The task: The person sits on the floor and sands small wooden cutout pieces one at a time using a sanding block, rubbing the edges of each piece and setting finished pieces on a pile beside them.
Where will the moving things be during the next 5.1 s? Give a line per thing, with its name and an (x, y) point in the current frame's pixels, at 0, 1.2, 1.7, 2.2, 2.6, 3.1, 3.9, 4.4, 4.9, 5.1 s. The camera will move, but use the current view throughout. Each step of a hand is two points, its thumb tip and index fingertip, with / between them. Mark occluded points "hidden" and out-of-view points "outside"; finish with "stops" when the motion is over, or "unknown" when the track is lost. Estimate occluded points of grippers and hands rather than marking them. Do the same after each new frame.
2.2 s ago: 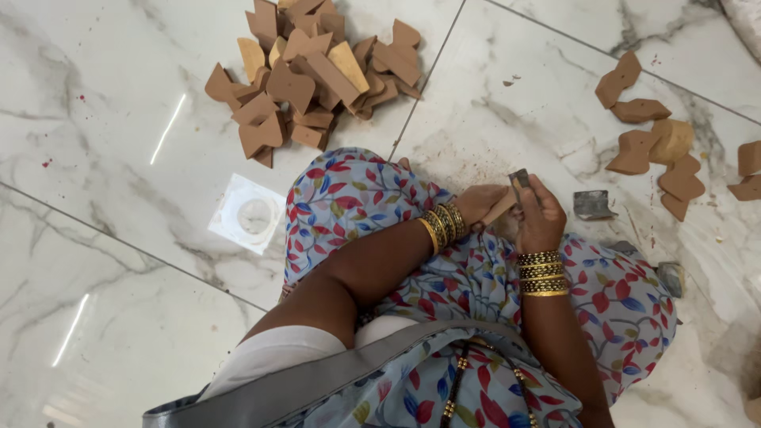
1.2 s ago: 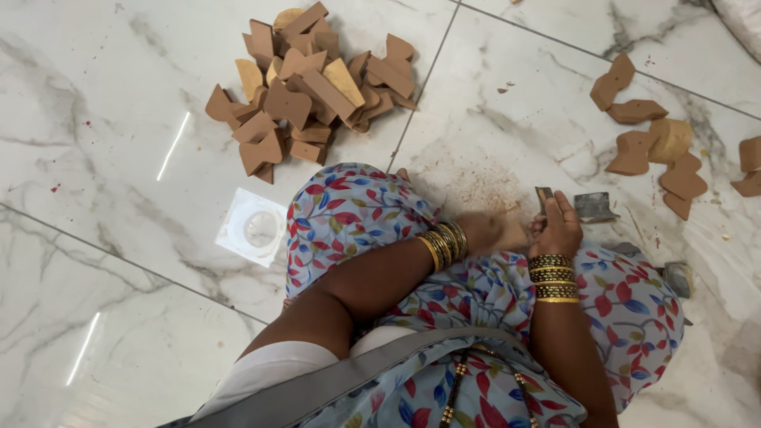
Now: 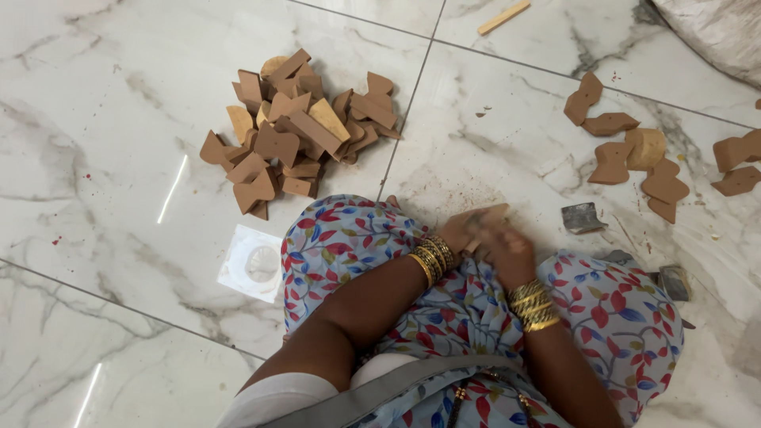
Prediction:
folded gray sandpaper block: (476, 226) (483, 217) (480, 221) (466, 218) (515, 189) (507, 189) (494, 196) (485, 195) (478, 217) (517, 185)
rectangular brown wooden piece: (487, 222) (501, 205) (506, 193) (484, 200) (475, 220) (474, 202) (479, 202) (482, 193) (486, 197) (491, 211)
left hand: (491, 227)/(492, 223) (496, 202)/(512, 197) (500, 177)/(517, 175) (487, 200)/(495, 192) (477, 199)/(496, 206) (472, 193)/(482, 191) (476, 194)/(482, 188) (474, 189)/(486, 188) (478, 186)/(495, 188) (488, 193)/(506, 199)
right hand: (483, 231)/(481, 219) (487, 220)/(493, 213) (484, 233)/(487, 214) (473, 223)/(476, 212) (524, 193)/(527, 184) (516, 196)/(514, 188) (494, 210)/(497, 196) (484, 218)/(490, 197) (485, 225)/(487, 207) (511, 203)/(520, 187)

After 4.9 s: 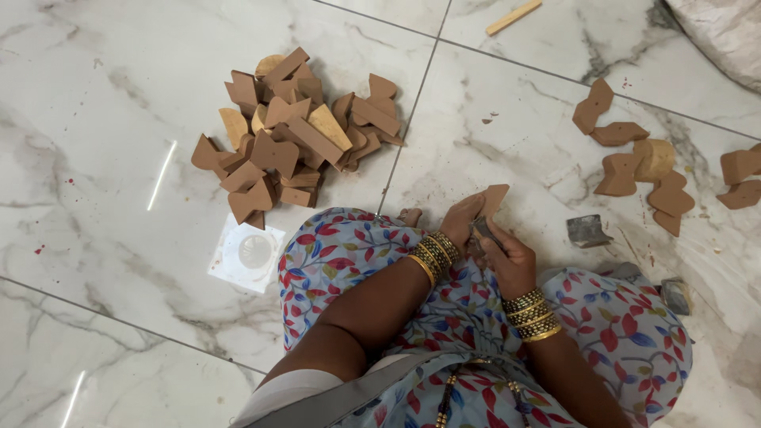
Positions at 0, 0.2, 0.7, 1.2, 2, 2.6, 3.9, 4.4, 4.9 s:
folded gray sandpaper block: (482, 227) (522, 196) (515, 196) (493, 212) (516, 198) (468, 235) (488, 218) (467, 244) (475, 233)
rectangular brown wooden piece: (490, 206) (494, 220) (489, 224) (490, 224) (487, 232) (484, 219) (477, 239) (483, 227) (488, 232)
left hand: (482, 194)/(499, 196) (492, 202)/(510, 207) (492, 204)/(510, 205) (489, 210)/(505, 207) (490, 212)/(508, 220) (483, 218)/(487, 211) (484, 220)/(500, 226) (478, 225)/(486, 222) (483, 222)/(497, 230)
right hand: (489, 236)/(491, 217) (516, 214)/(525, 197) (511, 216)/(516, 202) (497, 225)/(500, 214) (512, 213)/(515, 202) (478, 241)/(481, 225) (491, 237)/(491, 230) (479, 250)/(478, 229) (480, 250)/(481, 235)

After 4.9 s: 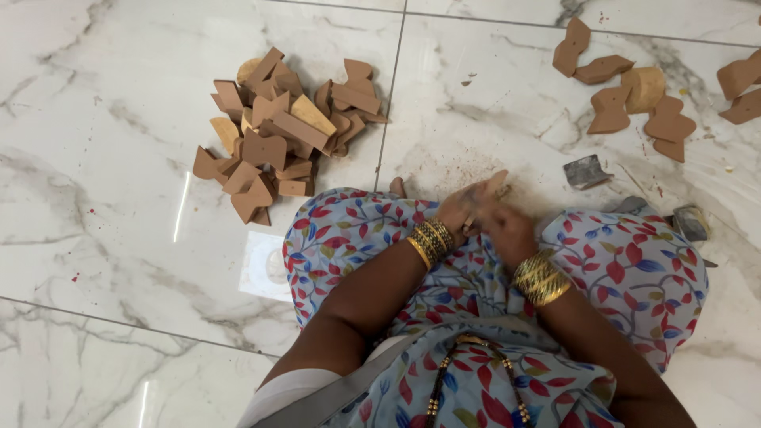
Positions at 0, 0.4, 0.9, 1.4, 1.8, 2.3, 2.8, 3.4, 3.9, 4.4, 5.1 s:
folded gray sandpaper block: (473, 195) (466, 201) (491, 171) (501, 162) (509, 159) (535, 162) (598, 172) (697, 159) (660, 157) (646, 141) (582, 149)
rectangular brown wooden piece: (487, 194) (489, 193) (477, 210) (481, 207) (483, 203) (475, 191) (335, 120) (377, 158) stops
bow-shaped brown wooden cutout: (669, 121) (669, 121) (669, 121) (669, 121) (669, 121) (669, 121) (669, 121) (669, 121) (655, 126) (646, 124) (554, 136)
left hand: (481, 185)/(497, 190) (481, 187)/(495, 192) (481, 188)/(496, 196) (485, 188)/(496, 199) (479, 187)/(496, 198) (474, 183)/(485, 175) (324, 107)/(323, 106) (311, 126)/(298, 121) (329, 129)/(319, 126) (325, 133)/(321, 128) (422, 162)/(422, 145)
right hand: (481, 211)/(480, 196) (482, 199)/(481, 189) (497, 185)/(493, 173) (504, 176)/(506, 159) (515, 178)/(517, 166) (536, 172)/(541, 156) (592, 176)/(603, 170) (674, 153)/(694, 148) (636, 153)/(651, 155) (625, 138)/(641, 143) (566, 149)/(563, 149)

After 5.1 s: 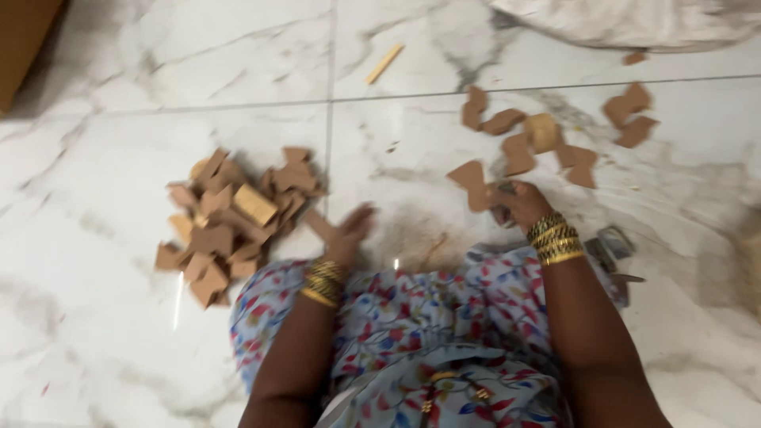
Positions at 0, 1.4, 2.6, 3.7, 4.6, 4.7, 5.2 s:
folded gray sandpaper block: (504, 190) (410, 249) (410, 251) (441, 240) (431, 228) (431, 233) (421, 257)
bow-shaped brown wooden cutout: (473, 184) (412, 263) (419, 255) (414, 255) (417, 262) (418, 263) (412, 259)
left hand: (368, 223)/(368, 207) (426, 254)/(427, 248) (430, 255)/(433, 254) (429, 256)/(427, 245) (416, 239)/(427, 231) (416, 239)/(426, 230) (410, 236)/(423, 230)
right hand: (490, 193)/(490, 192) (412, 259)/(407, 247) (409, 262)/(407, 248) (442, 242)/(441, 229) (435, 231)/(435, 220) (438, 238)/(436, 227) (430, 261)/(424, 249)

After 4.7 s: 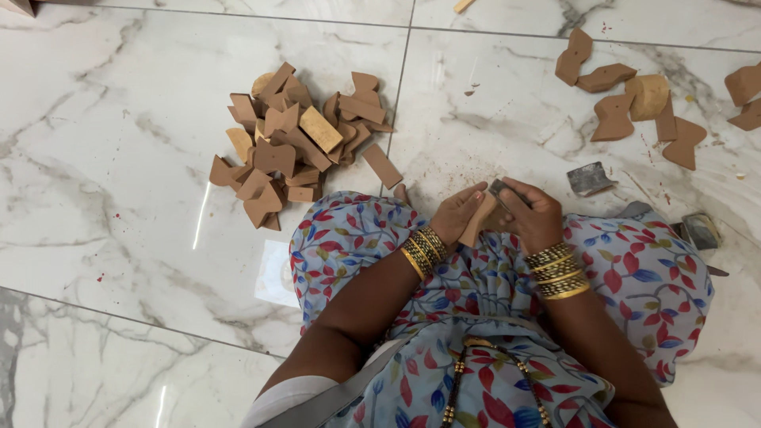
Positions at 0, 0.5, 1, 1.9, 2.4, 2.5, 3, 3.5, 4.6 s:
folded gray sandpaper block: (499, 189) (483, 212) (466, 211) (470, 216) (491, 199) (488, 201) (503, 203) (508, 191) (469, 214)
bow-shaped brown wooden cutout: (478, 219) (472, 213) (466, 212) (472, 207) (472, 210) (475, 214) (494, 223) (484, 215) (472, 208)
left hand: (478, 194)/(488, 187) (472, 190)/(484, 186) (466, 191)/(481, 184) (469, 184)/(486, 181) (463, 189)/(477, 196) (466, 191)/(481, 196) (492, 232)/(498, 187) (495, 238)/(497, 208) (487, 228)/(486, 215)
right hand: (507, 195)/(505, 183) (492, 218)/(487, 205) (473, 219)/(472, 205) (472, 229)/(466, 224) (503, 214)/(498, 200) (486, 219)/(489, 198) (494, 216)/(498, 194) (519, 197)/(515, 184) (478, 212)/(479, 204)

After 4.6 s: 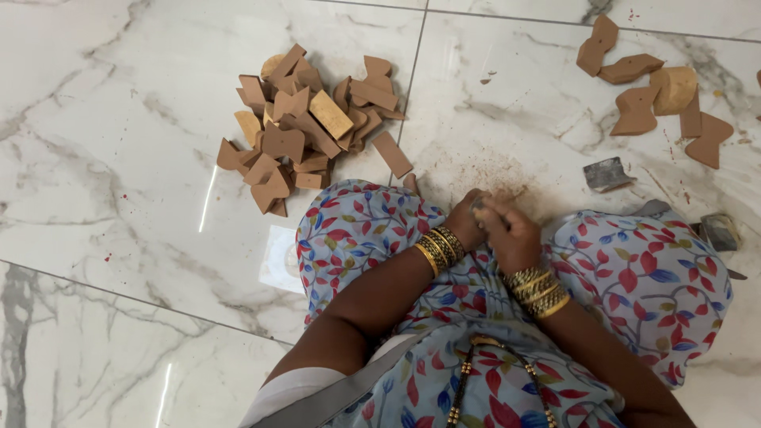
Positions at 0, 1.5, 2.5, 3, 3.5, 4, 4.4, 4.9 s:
folded gray sandpaper block: (479, 207) (468, 195) (498, 157) (498, 162) (491, 191) (494, 191) (501, 194) (510, 172)
bow-shaped brown wooden cutout: (483, 201) (483, 180) (503, 187) (500, 188) (494, 177) (493, 180) (490, 180) (505, 195)
left hand: (496, 222)/(497, 208) (494, 195)/(489, 184) (509, 192)/(501, 180) (510, 191)/(502, 185) (506, 189)/(496, 183) (510, 196)/(501, 188) (509, 200)/(498, 187) (517, 205)/(509, 188)
right hand: (489, 205)/(490, 197) (480, 190)/(480, 182) (498, 170)/(504, 165) (504, 171)/(508, 162) (502, 178)/(505, 170) (505, 182)/(508, 174) (512, 191)/(512, 183) (516, 178)/(517, 170)

